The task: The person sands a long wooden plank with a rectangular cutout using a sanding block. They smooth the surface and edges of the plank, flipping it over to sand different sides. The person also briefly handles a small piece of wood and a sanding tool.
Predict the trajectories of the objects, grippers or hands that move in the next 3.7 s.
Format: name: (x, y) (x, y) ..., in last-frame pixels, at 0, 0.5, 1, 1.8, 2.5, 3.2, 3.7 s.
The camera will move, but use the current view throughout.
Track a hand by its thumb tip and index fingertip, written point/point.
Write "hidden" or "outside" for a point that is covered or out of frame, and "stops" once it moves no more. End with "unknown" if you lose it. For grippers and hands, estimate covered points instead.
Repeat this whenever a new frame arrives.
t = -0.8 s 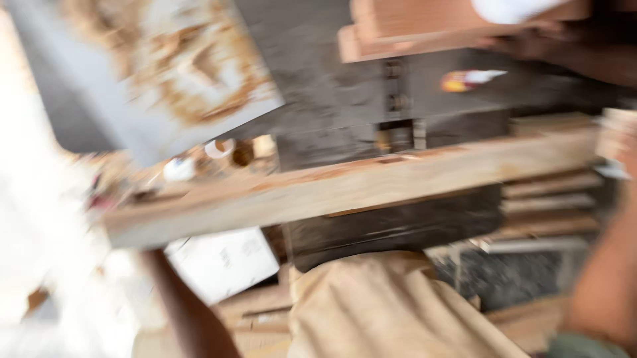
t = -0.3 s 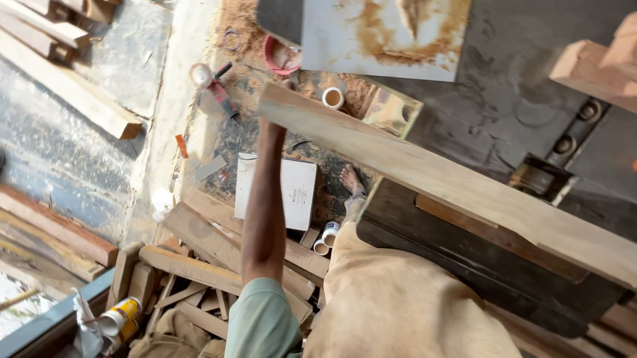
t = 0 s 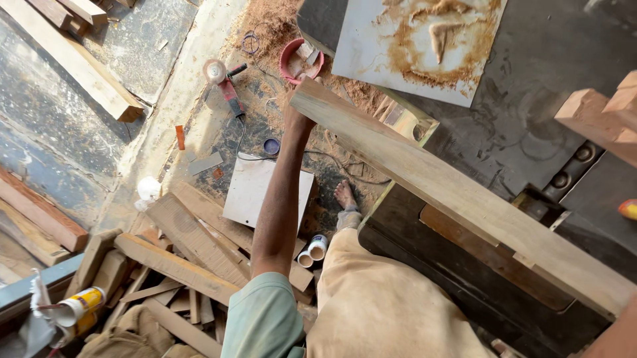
long wooden plank with rectangular cutout: (510, 225) (508, 234) (487, 203) (421, 227) (420, 222) (415, 201) (514, 260)
small orange and cream sanding block: (564, 270) (439, 156) (571, 160) (554, 215) outside outside outside
left hand: (326, 94)/(320, 87) (304, 80)/(309, 81) (274, 77)/(293, 64) (247, 64)/(279, 57) (254, 64)/(293, 56) (265, 75)/(276, 76) (557, 242)/(575, 233)

